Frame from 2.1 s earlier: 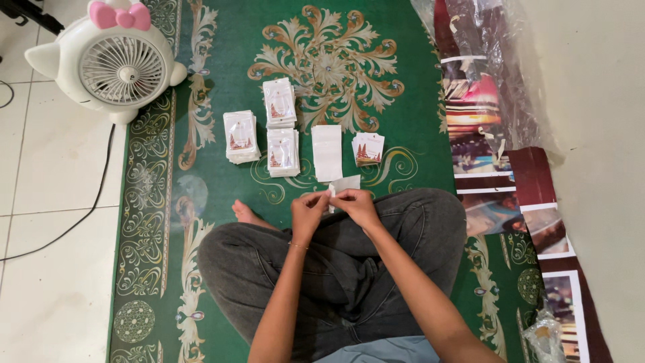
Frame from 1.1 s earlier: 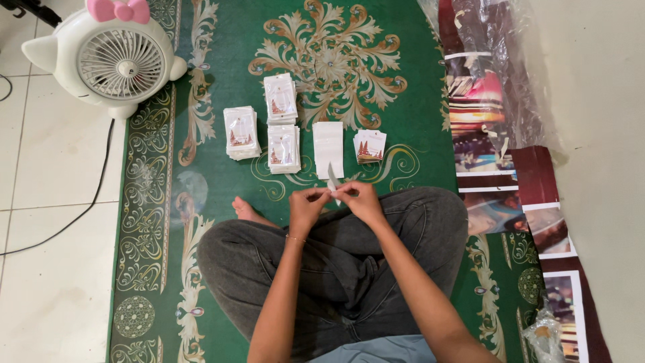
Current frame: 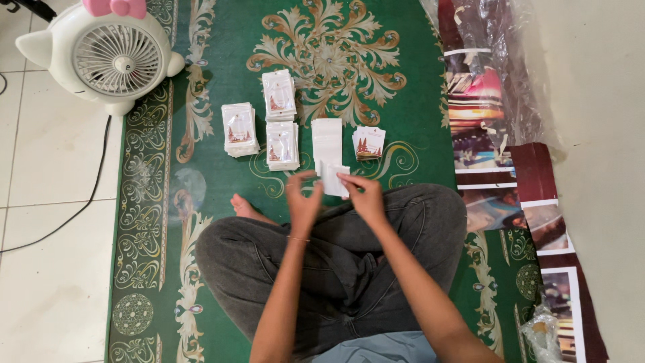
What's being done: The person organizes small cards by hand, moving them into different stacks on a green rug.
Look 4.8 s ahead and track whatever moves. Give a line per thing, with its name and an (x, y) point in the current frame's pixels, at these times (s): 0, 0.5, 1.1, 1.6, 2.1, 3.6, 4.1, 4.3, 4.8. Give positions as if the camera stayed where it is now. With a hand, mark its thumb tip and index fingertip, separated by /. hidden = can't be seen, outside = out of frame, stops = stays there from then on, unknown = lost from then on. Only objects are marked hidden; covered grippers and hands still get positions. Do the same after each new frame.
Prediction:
white pouch with clear front: (334, 180) (327, 179) (317, 195) (324, 194) (325, 186) (328, 194) (328, 194) (327, 192) (323, 185)
white card with brown temple print: (369, 141) (369, 141) (369, 141) (369, 141) (370, 143) (349, 170) (349, 178) (350, 177) (357, 182)
left hand: (319, 183)/(314, 174) (307, 182)/(291, 168) (333, 214)/(339, 176) (334, 213)/(338, 178) (332, 204)/(330, 165) (344, 214)/(335, 176) (344, 215)/(336, 178) (342, 213)/(335, 175) (339, 209)/(333, 168)
right hand: (341, 184)/(337, 176) (346, 183)/(346, 177) (336, 201)/(339, 188) (336, 203)/(335, 189) (376, 144)/(383, 136) (349, 191)/(358, 143) (350, 193)/(346, 166) (352, 194)/(348, 179) (357, 198)/(356, 167)

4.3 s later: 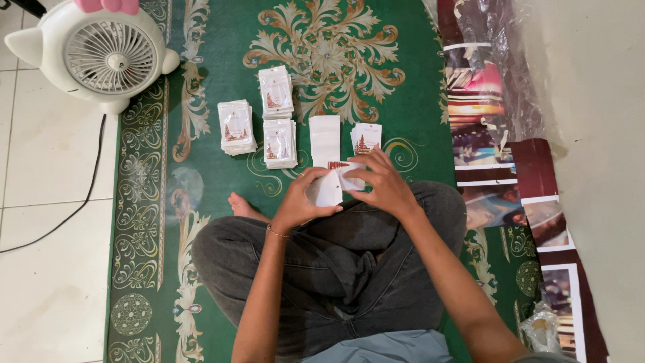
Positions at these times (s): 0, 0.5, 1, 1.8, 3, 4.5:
white pouch with clear front: (324, 191) (320, 184) (317, 188) (320, 192) (320, 195) (309, 199)
white card with brown temple print: (347, 175) (354, 181) (353, 187) (356, 186) (352, 194) hidden
left hand: (339, 211)/(331, 173) (336, 207)/(329, 166) (332, 211)/(332, 168) (336, 212)/(339, 171) (339, 216)/(341, 177) (356, 221)/(351, 173)
right hand: (349, 192)/(345, 177) (354, 196)/(353, 165) (357, 202)/(348, 178) (354, 201)/(349, 174) (351, 210)/(346, 183) (341, 202)/(340, 195)

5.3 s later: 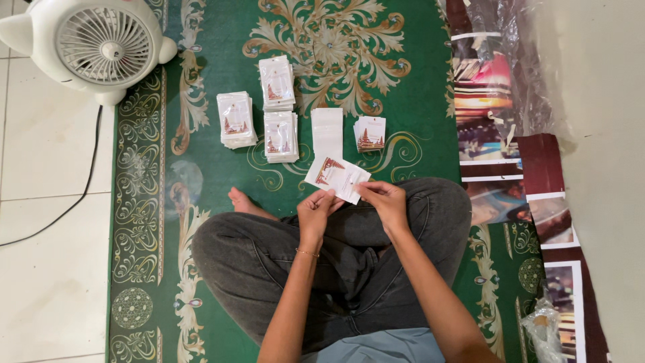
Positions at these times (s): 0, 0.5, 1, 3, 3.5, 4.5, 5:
white pouch with clear front: (338, 177) (341, 182) (333, 186) (275, 135) stops
white card with brown temple print: (336, 176) (335, 179) (327, 183) (274, 131) stops
white pouch with clear front: (326, 134) (326, 134) (326, 134) (326, 134) (345, 161) (327, 170) (325, 175)
left hand: (331, 192)/(333, 191) (333, 195)/(336, 196) (329, 198)/(330, 199) (382, 323)/(362, 338) (317, 171)/(312, 165) (333, 183)/(327, 182) (324, 192)/(322, 192)
right hand: (357, 189)/(363, 181) (353, 193)/(354, 180) (352, 193)/(352, 183) (328, 160)/(326, 159) (353, 156)/(353, 152) (333, 177)/(332, 173) (330, 181)/(335, 182)

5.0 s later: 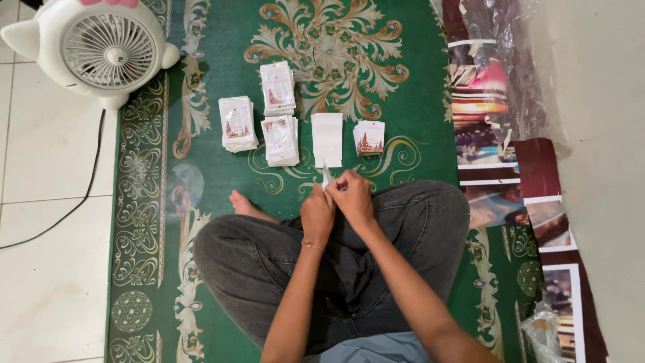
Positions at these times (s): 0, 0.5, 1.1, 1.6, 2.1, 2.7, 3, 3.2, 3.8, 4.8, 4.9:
white pouch with clear front: (328, 179) (326, 168) (315, 182) (315, 185) (311, 189) (316, 186) (322, 187) stops
white card with brown temple print: (370, 137) (370, 137) (370, 137) (370, 137) (370, 137) (370, 137) (370, 137) (370, 137) (370, 138) (363, 129) (350, 143)
left hand: (327, 196)/(325, 196) (336, 189)/(336, 189) (301, 173)/(307, 161) (298, 174)/(310, 163) (288, 177)/(304, 165) (280, 171)/(290, 160) (333, 214)/(333, 159) (330, 209)/(334, 170) (334, 200)/(329, 167) (343, 193)/(331, 163) (341, 191)/(330, 163)
right hand: (334, 185)/(338, 186) (339, 185)/(331, 180) (331, 196)/(330, 190) (328, 196)/(330, 190) (327, 199)/(327, 195) (331, 198)/(328, 182) (340, 191)/(333, 180) (337, 190)/(330, 180) (373, 128)/(375, 123) (365, 141)/(367, 137) (354, 155)/(357, 150)

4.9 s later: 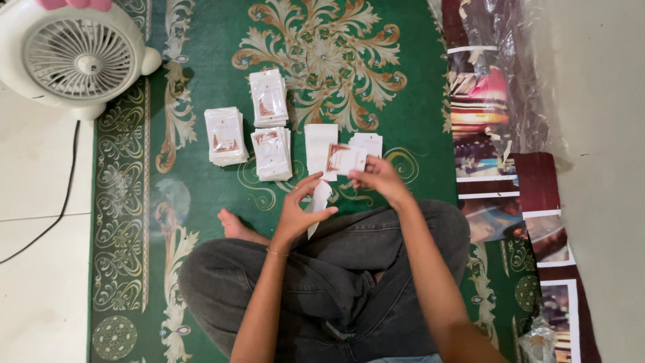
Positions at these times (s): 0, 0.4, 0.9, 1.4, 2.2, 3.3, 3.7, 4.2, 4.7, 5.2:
white card with brown temple print: (347, 159) (345, 179) (354, 186) (349, 205) (346, 209) (329, 213) (326, 211) (321, 210) (324, 195) (323, 194)
left hand: (337, 215)/(326, 184) (337, 216)/(325, 187) (338, 223)/(325, 184) (335, 225)/(328, 185) (334, 233)/(337, 195) (338, 232)/(337, 192) (338, 228)/(334, 187) (338, 233)/(332, 189) (305, 193)/(290, 166) (307, 196)/(300, 166)
right hand: (352, 173)/(354, 167) (338, 197)/(356, 157) (349, 202)/(355, 168) (350, 222)/(346, 205) (350, 219)/(349, 216) (341, 209)/(343, 202) (341, 205)/(343, 201) (334, 208)/(337, 201) (348, 196)/(352, 188) (350, 196)/(349, 188)

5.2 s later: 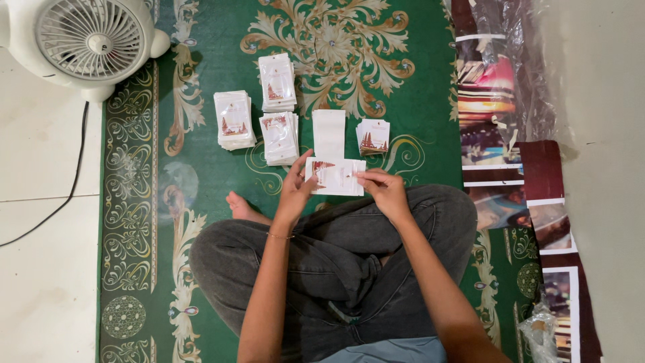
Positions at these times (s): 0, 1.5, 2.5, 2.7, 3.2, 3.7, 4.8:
white pouch with clear front: (336, 176) (281, 137) (281, 137) (281, 137) (298, 135) (300, 127) (282, 135)
white card with brown temple print: (333, 176) (282, 141) (282, 141) (282, 141) (298, 139) (300, 130) (282, 139)
left hand: (316, 179)/(309, 149) (270, 176)/(272, 171) (281, 174)/(280, 165) (285, 173)/(284, 167) (289, 168)/(283, 167) (287, 169)/(285, 167) (292, 169)/(289, 167)
right hand: (358, 180)/(357, 173) (293, 131)/(300, 125) (328, 162)/(324, 148) (306, 145)/(314, 141) (312, 146)/(313, 146) (314, 134)/(315, 134) (333, 169)/(329, 148)

